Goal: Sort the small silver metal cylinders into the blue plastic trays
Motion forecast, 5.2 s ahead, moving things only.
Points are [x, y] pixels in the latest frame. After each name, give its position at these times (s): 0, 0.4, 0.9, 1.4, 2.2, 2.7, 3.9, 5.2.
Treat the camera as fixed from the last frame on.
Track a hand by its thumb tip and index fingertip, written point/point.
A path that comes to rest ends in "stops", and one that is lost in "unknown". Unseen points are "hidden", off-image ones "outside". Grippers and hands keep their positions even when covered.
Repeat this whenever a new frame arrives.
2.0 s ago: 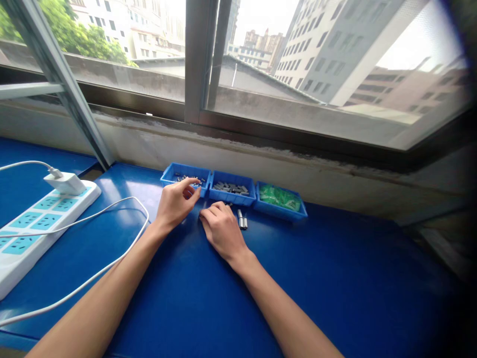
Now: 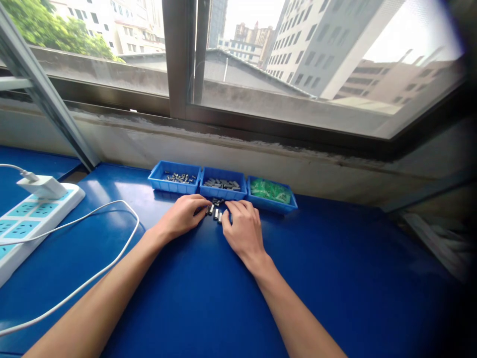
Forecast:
short silver metal cylinder: hidden hidden hidden hidden [214, 210] [222, 205] [196, 189] hidden
short silver metal cylinder: hidden hidden hidden hidden hidden hidden [210, 212] [219, 205]
left hand: [208, 208]/[215, 207] [218, 212]/[221, 209] [204, 201]/[210, 195] [204, 200]/[210, 196] [203, 210]/[217, 203] [220, 208]/[224, 201] [196, 191]/[200, 190] [218, 210]/[218, 210]
right hand: [228, 211]/[224, 203] [230, 211]/[225, 200] [216, 209]/[215, 195] [206, 214]/[204, 203] [216, 212]/[210, 208] [229, 200]/[234, 192] [216, 217]/[210, 217] [222, 204]/[224, 202]

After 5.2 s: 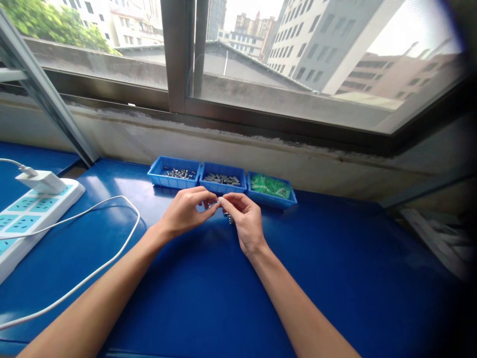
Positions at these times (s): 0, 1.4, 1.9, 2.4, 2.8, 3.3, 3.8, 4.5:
short silver metal cylinder: hidden hidden hidden [210, 209] [225, 198] [222, 201] [214, 197] [186, 174]
left hand: [218, 205]/[218, 205] [202, 189]/[203, 190] [201, 189]/[202, 190] [201, 190]/[203, 191] [216, 196]/[220, 193] [223, 204]/[224, 197] [215, 199]/[215, 199] [187, 177]/[186, 175]
right hand: [222, 199]/[224, 198] [214, 214]/[209, 209] [214, 213]/[207, 212] [215, 212]/[209, 209] [230, 198]/[237, 192] [226, 201]/[236, 197] [220, 201]/[226, 197] [212, 216]/[203, 215]

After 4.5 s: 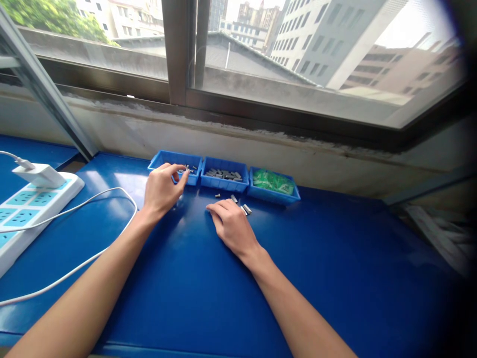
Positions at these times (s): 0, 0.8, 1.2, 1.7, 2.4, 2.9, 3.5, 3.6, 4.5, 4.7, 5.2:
short silver metal cylinder: hidden [219, 204] [226, 192] [225, 195] hidden hidden hidden hidden hidden hidden hidden
short silver metal cylinder: hidden hidden hidden hidden hidden hidden [231, 197] [231, 197] [223, 193] [220, 195] [221, 199]
left hand: [188, 172]/[186, 170] [204, 200]/[209, 198] [206, 198]/[211, 197] [221, 201]/[225, 191] [181, 168]/[182, 168] [205, 184]/[207, 185] [213, 192]/[215, 193] [212, 193]/[216, 193] [216, 197]/[222, 192] [219, 198]/[223, 190] [221, 203]/[225, 196]
right hand: [213, 211]/[204, 210] [221, 208]/[217, 201] [229, 191]/[228, 191] [230, 190]/[231, 187] [215, 210]/[209, 203] [218, 206]/[210, 203] [234, 190]/[232, 188] [235, 190]/[233, 187] [228, 193]/[234, 187] [225, 197]/[232, 187] [224, 198]/[233, 189]

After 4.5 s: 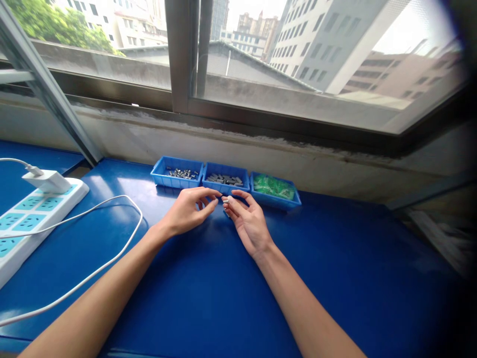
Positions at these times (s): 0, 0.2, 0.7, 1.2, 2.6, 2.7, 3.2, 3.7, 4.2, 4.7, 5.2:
short silver metal cylinder: [224, 199] [221, 200] [222, 205] [191, 173] hidden hidden hidden hidden hidden hidden hidden
long silver metal cylinder: hidden hidden hidden hidden hidden hidden [227, 205] [236, 207] [239, 194] hidden hidden
long silver metal cylinder: hidden hidden hidden hidden [206, 210] [204, 212] [203, 212] [203, 212] [203, 211] [211, 209] [220, 205]
left hand: [218, 202]/[223, 197] [221, 203]/[224, 195] [222, 208]/[226, 201] [194, 176]/[187, 170] [212, 214]/[224, 198] [210, 213]/[222, 199] [212, 215]/[221, 204] [211, 212]/[220, 203] [205, 215]/[211, 208] [208, 206]/[214, 197] [222, 204]/[217, 183]
right hand: [229, 199]/[235, 192] [226, 203]/[233, 193] [225, 203]/[234, 194] [224, 201]/[229, 196] [220, 221]/[216, 201] [218, 220]/[215, 203] [227, 206]/[228, 202] [232, 209]/[229, 202] [244, 194]/[247, 191] [242, 193]/[241, 189] [222, 212]/[220, 202]

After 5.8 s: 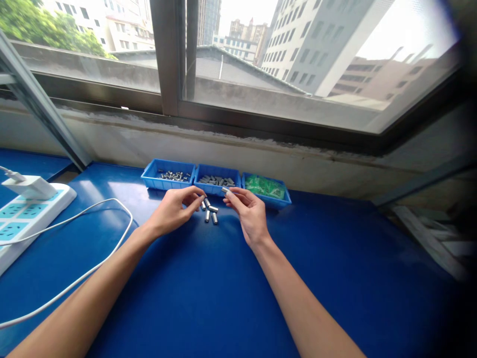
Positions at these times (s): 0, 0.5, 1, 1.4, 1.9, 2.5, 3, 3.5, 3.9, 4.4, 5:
long silver metal cylinder: [207, 216] [206, 216] [202, 212] [209, 201] [209, 204] hidden hidden hidden hidden hidden hidden
long silver metal cylinder: [215, 218] [215, 218] [215, 218] [215, 218] [215, 218] [215, 218] [213, 215] [209, 212] [210, 209] [211, 204] [223, 191]
left hand: [207, 200]/[207, 198] [207, 221]/[212, 216] [200, 215]/[209, 213] [208, 204]/[205, 199] [209, 200]/[206, 199] [217, 224]/[224, 220] [209, 218]/[212, 220] [209, 215]/[212, 212] [211, 216]/[215, 214] [212, 199]/[203, 198] [207, 202]/[210, 198]
right hand: [228, 193]/[229, 189] [236, 192]/[236, 184] [230, 199]/[228, 193] [224, 202]/[222, 198] [218, 208]/[213, 199] [227, 197]/[228, 183] [225, 198]/[222, 191] [221, 202]/[218, 200] [221, 203]/[217, 201] [217, 206]/[214, 201] [224, 193]/[226, 190]

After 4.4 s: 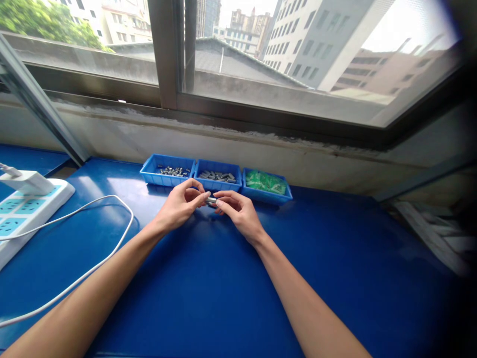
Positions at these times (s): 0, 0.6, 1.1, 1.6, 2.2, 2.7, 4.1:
long silver metal cylinder: [212, 200] [224, 186] hidden hidden hidden hidden hidden
long silver metal cylinder: hidden [205, 201] [204, 203] [201, 200] [211, 200] [218, 192] hidden
left hand: [213, 194]/[204, 194] [207, 198]/[210, 194] [207, 207]/[211, 203] [206, 202]/[211, 196] [213, 195]/[212, 184] [201, 189]/[202, 188] [211, 194]/[209, 192]
right hand: [217, 202]/[214, 196] [225, 188]/[226, 185] [228, 185]/[228, 175] [227, 192]/[224, 190] [213, 203]/[212, 198] [220, 196]/[221, 193] [214, 204]/[215, 191]

